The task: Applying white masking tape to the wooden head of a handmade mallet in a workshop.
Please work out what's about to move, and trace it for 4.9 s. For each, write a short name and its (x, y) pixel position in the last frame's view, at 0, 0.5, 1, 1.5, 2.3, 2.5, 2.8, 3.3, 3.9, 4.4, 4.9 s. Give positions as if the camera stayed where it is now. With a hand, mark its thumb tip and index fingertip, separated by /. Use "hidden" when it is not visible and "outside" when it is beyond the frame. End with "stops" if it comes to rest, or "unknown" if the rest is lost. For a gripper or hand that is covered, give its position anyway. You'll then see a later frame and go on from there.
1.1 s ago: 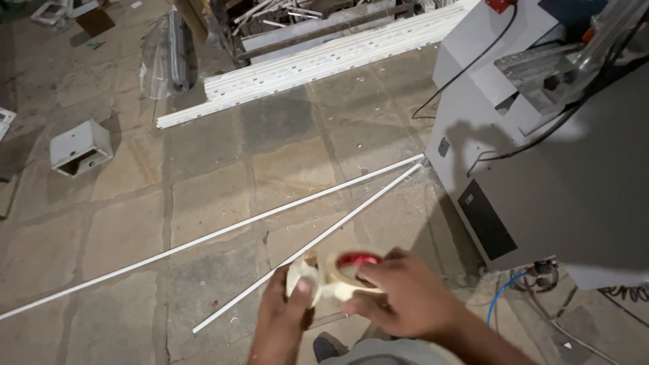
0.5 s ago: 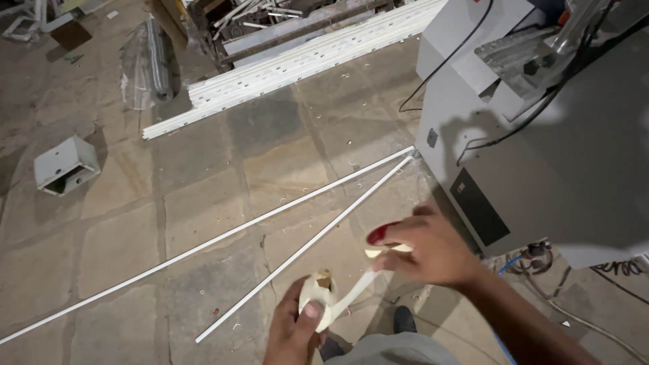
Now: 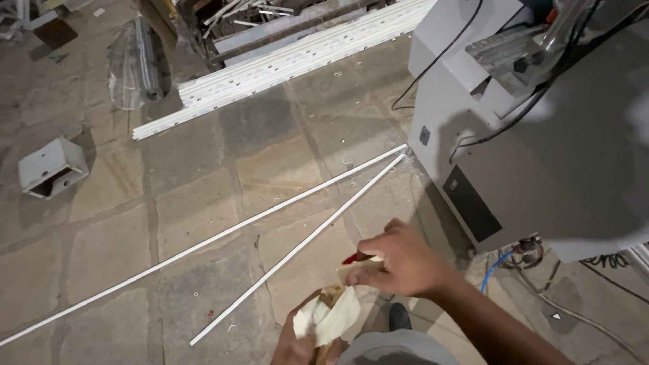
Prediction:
wooden mallet with taped head: (324, 316) (325, 321) (326, 330) (304, 305) (298, 324) (305, 305) (298, 295) (290, 285) (281, 246) (275, 237) (270, 229)
masking tape roll with red core: (361, 266) (404, 265) (365, 281) (345, 298) (347, 283) (357, 274) (357, 273) (345, 251) (340, 226) (331, 216) (351, 204)
left hand: (306, 316)/(344, 293) (352, 344)/(341, 292) (335, 324)/(321, 302) (283, 294)/(290, 291) (239, 314)/(283, 281) (254, 289)/(295, 264) (333, 319)/(283, 256) (313, 307)/(277, 243) (288, 250)/(275, 228) (243, 243)/(269, 228) (239, 238)/(265, 221)
right hand: (350, 285)/(361, 269) (388, 295)/(391, 276) (350, 304)/(365, 289) (331, 295)/(354, 303) (343, 319)/(359, 303) (338, 324)/(359, 301) (340, 319)/(350, 291) (338, 306)/(364, 282) (317, 258)/(340, 249) (314, 238)/(321, 218) (320, 234)/(338, 216)

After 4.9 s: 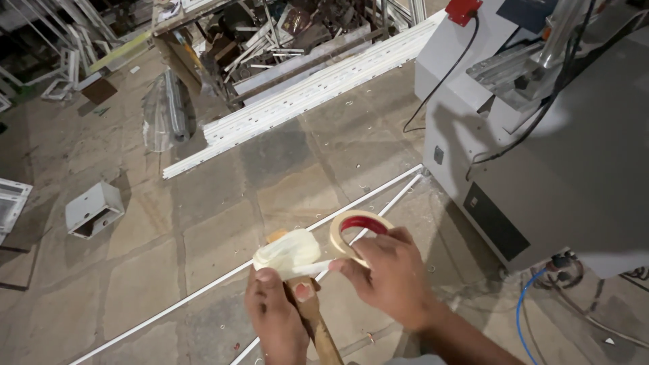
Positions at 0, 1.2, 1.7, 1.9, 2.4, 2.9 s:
wooden mallet with taped head: (289, 260) (305, 250) (305, 260) (329, 264) (339, 272) (327, 259)
masking tape roll with red core: (362, 237) (383, 227) (391, 225) (370, 226) (363, 235) (377, 279)
left hand: (260, 268)/(285, 253) (289, 256)/(299, 244) (270, 260)/(310, 267) (311, 269)/(332, 265) (347, 297)/(351, 277) (342, 272)/(321, 255)
right hand: (332, 266)/(350, 248) (358, 250)/(374, 237) (399, 233)/(398, 241) (360, 258)/(364, 229) (353, 274)/(362, 239) (375, 305)/(385, 275)

